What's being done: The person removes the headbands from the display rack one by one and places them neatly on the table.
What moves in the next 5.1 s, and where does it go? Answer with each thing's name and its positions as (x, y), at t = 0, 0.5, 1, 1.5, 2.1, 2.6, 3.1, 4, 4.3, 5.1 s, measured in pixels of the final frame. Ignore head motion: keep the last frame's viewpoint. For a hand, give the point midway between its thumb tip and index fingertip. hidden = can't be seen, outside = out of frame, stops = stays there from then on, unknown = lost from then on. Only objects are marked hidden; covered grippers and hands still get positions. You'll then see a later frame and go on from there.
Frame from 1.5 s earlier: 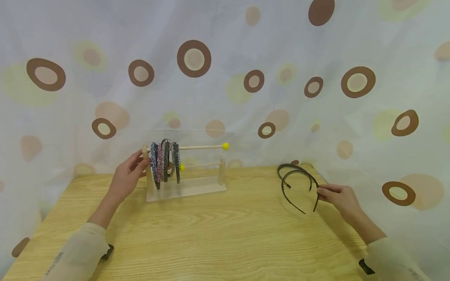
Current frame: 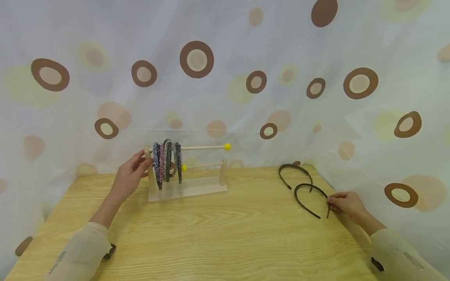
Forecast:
dark gray beaded toothed headband: (179, 162) (179, 162) (179, 162) (179, 162) (180, 160) (182, 154) (192, 143) (215, 128) (217, 148) (257, 173)
right hand: (329, 196) (310, 181) (246, 163) (190, 174) (187, 174) (191, 170) (198, 159) (226, 148) (237, 153) (274, 171)

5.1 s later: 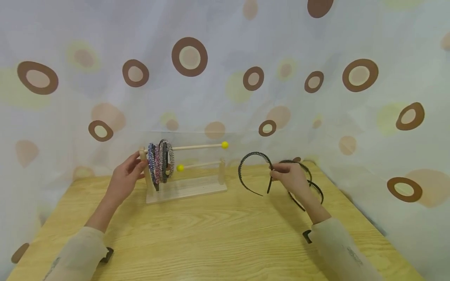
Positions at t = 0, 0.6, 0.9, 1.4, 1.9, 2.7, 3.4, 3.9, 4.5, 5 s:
silver rhinestone headband: (169, 159) (169, 159) (169, 159) (169, 159) (169, 159) (169, 159) (169, 159) (170, 158) (176, 152) (181, 148)
right hand: (273, 168) (280, 170) (280, 170) (280, 173) (271, 163) (206, 166) (177, 172) (175, 170) (180, 164) (187, 156)

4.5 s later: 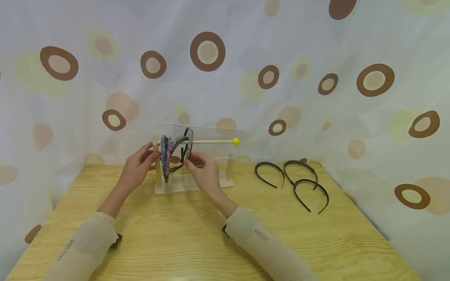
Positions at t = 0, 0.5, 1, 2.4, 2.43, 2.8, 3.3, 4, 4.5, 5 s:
silver rhinestone headband: (188, 146) (195, 143) (202, 138) (247, 167) (247, 170) (263, 198) (272, 199) (269, 196) (274, 196) (274, 199)
right hand: (192, 158) (199, 151) (209, 145) (269, 164) (269, 166) (279, 179) (285, 178) (284, 180) stops

